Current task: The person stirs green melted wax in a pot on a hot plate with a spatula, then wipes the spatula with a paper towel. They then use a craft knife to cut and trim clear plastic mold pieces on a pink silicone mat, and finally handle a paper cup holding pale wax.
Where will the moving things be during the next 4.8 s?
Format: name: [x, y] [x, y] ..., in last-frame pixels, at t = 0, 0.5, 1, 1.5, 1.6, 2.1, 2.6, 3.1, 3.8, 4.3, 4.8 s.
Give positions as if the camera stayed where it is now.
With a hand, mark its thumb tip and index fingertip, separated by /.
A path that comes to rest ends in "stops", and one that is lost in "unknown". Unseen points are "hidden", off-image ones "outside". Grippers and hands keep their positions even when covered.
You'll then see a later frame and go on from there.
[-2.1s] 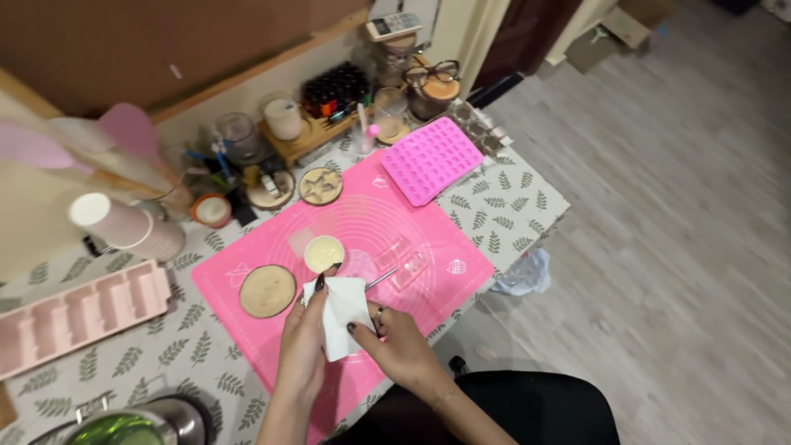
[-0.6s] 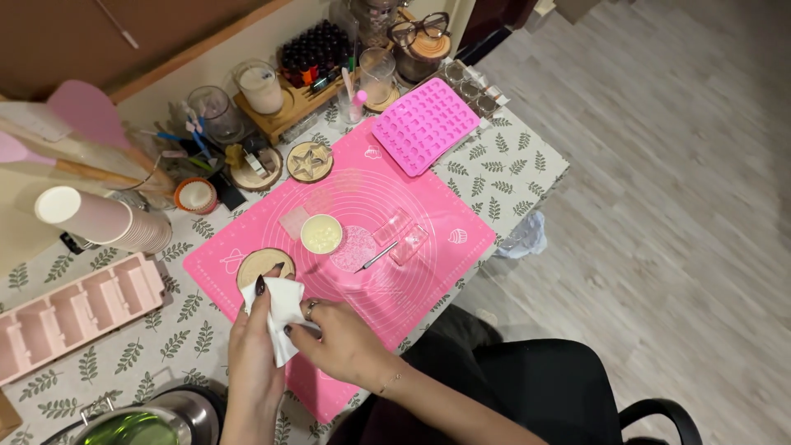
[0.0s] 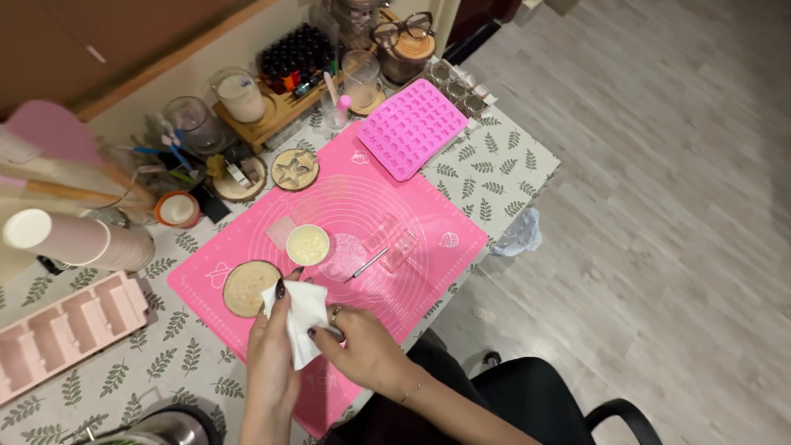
white paper towel: [302, 320] [286, 328] [222, 326] [247, 328] [244, 325] [252, 312] [296, 304] [311, 291] [327, 315] [309, 311] [329, 316]
left hand: [279, 301]/[294, 285] [268, 304]/[281, 292] [209, 327]/[231, 313] [227, 323]/[252, 306] [225, 322]/[250, 308] [229, 316]/[252, 299] [271, 309]/[287, 304] [279, 292]/[283, 280] [286, 312]/[292, 301] [279, 308]/[282, 297] [297, 311]/[299, 301]
right hand: [315, 337]/[315, 331] [305, 340]/[305, 334] [264, 303]/[255, 291] [292, 310]/[284, 297] [288, 307]/[280, 294] [297, 298]/[287, 289] [319, 284]/[312, 283] [310, 259]/[303, 258] [329, 284]/[323, 283] [321, 278]/[309, 279] [339, 274]/[336, 272]

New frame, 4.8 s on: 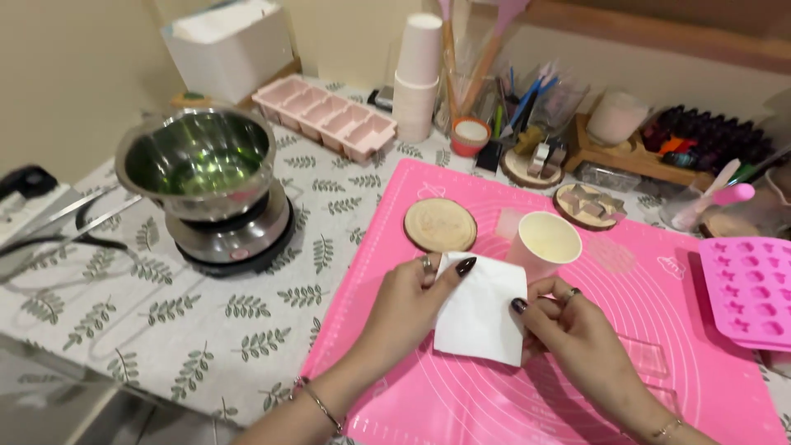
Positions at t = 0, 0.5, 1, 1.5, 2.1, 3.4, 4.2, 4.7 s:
white paper towel: [481, 309] [507, 309] [511, 340] [737, 260] [683, 249] [688, 258] stops
paper cup of pale wax: [545, 245] [545, 245] [545, 245] [546, 243] [569, 289] [527, 245] stops
metal craft knife: [569, 350] [569, 350] [569, 350] [569, 350] [569, 350] [590, 365] [750, 420] [776, 423]
clear rectangular mold piece: [661, 400] [661, 400] [661, 400] [661, 400] [661, 400] [661, 400] [661, 400] [682, 426]
left hand: [462, 265]/[466, 269] [452, 258]/[480, 281] [495, 302]/[515, 308] [561, 279]/[523, 175] [570, 336]/[572, 208] [544, 270]/[503, 178] [636, 438]/[632, 345] [635, 436]/[644, 353]
right hand: [522, 304]/[516, 304] [548, 290]/[526, 278] [551, 341]/[533, 325] [774, 249]/outside [708, 219]/[695, 215] [577, 383]/[582, 365] [732, 427]/[718, 416] [746, 434]/[742, 422]

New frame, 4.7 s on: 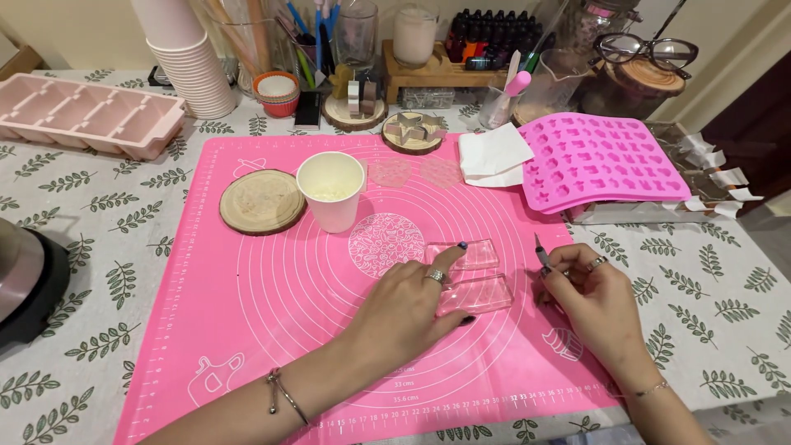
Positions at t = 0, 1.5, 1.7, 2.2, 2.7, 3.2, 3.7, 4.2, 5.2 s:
metal craft knife: [548, 262] [532, 268] [512, 279] [440, 295] [408, 270] [392, 265] [377, 261] [383, 265] [393, 267]
clear rectangular mold piece: [475, 295] [419, 274] [363, 279] [347, 286] [359, 268] [354, 269] [352, 269] [349, 268] [360, 272]
left hand: [463, 318]/[454, 245] [394, 249]/[378, 200] [349, 296]/[333, 246] [341, 311]/[309, 249] [371, 285]/[342, 215] [374, 293]/[340, 222] [372, 291]/[340, 220] [372, 291]/[345, 209] [373, 288]/[370, 256]
right hand: [550, 278]/[547, 270] [542, 280]/[539, 273] [528, 291]/[523, 286] [450, 300]/[449, 278] [420, 285]/[421, 260] [404, 283]/[403, 258] [391, 279]/[395, 257] [394, 283]/[400, 270] [406, 287]/[409, 275]

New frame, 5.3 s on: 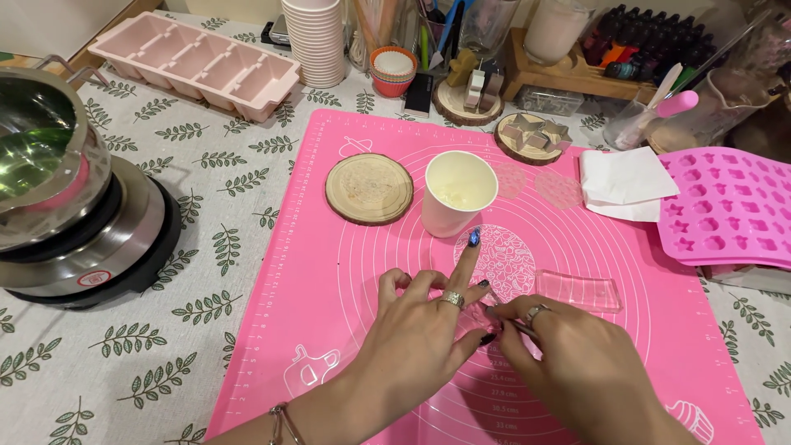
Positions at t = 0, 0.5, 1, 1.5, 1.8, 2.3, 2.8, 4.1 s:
metal craft knife: [517, 323] [514, 324] [518, 326] [519, 327] [521, 333] [524, 341] [529, 351] [535, 362]
left hand: [481, 334]/[477, 294] [490, 361]/[481, 271] [483, 338]/[481, 295] [481, 338]/[481, 294] [479, 338]/[481, 295] [481, 337]/[480, 295] [482, 337]/[481, 292] [478, 354]/[430, 233]
right hand: [506, 335]/[507, 319] [503, 333]/[504, 318] [507, 336]/[507, 322] [508, 339]/[509, 323] [511, 344]/[512, 327] [514, 354]/[514, 332] [520, 359]/[518, 336] [524, 373]/[525, 348]

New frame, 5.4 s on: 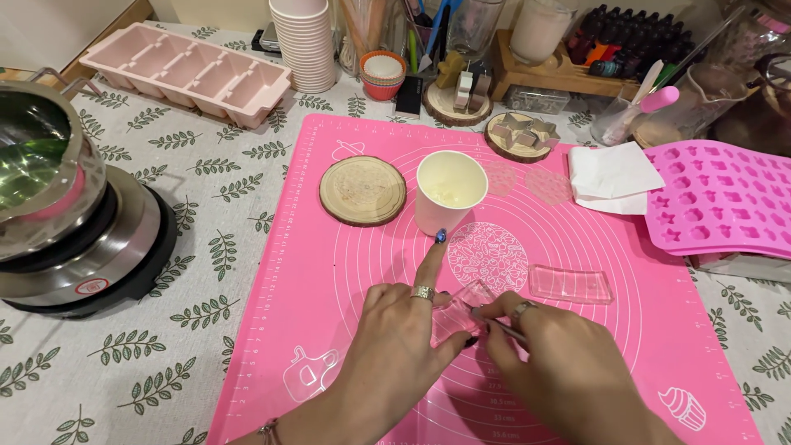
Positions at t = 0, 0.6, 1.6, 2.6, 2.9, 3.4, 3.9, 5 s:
metal craft knife: [499, 325] [497, 324] [499, 326] [501, 326] [499, 328] [499, 331] [503, 343] [503, 371]
left hand: [465, 339]/[432, 241] [466, 341]/[433, 243] [464, 336]/[430, 244] [461, 294]/[446, 264] [463, 298]/[442, 259] stops
right hand: [493, 337]/[494, 318] [486, 333]/[488, 311] [493, 335]/[497, 320] [488, 334]/[485, 318] [488, 336]/[485, 318] [493, 340]/[493, 325] [497, 353]/[498, 338] [488, 369]/[490, 343]

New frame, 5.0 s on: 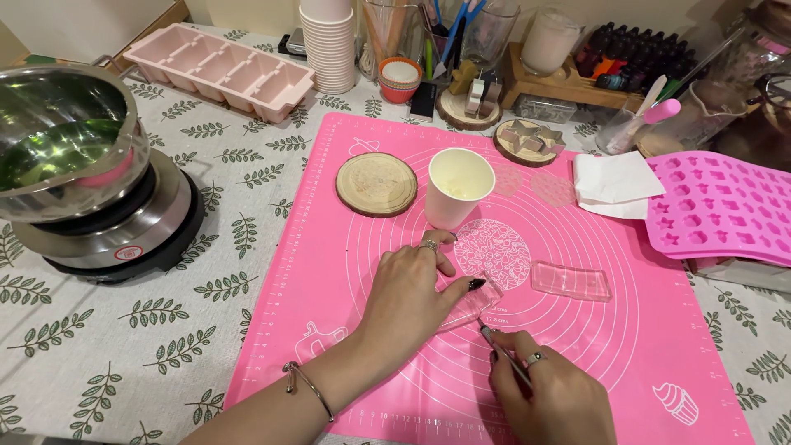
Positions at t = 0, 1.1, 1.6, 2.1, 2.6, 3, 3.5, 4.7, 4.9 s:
metal craft knife: [507, 356] [491, 316] [486, 315] [489, 313] [486, 309] [496, 320] [501, 327] [493, 326] [494, 329]
clear rectangular mold piece: [468, 304] [459, 299] [456, 297] [459, 293] [454, 292] [460, 294] [461, 295] stops
left hand: [468, 284]/[448, 246] [455, 332]/[433, 243] [452, 326]/[432, 242] [452, 324]/[433, 241] [450, 324]/[431, 240] [451, 320]/[432, 240] [451, 321]/[427, 242] [460, 287]/[441, 240] [460, 287]/[441, 237]
right hand: [493, 354]/[495, 330] [485, 325]/[485, 302] [474, 316]/[479, 298] [479, 319]/[481, 302] [474, 310]/[477, 293] [488, 327]/[490, 316] [492, 329]/[494, 317] [490, 333]/[488, 321] [491, 335]/[489, 322]

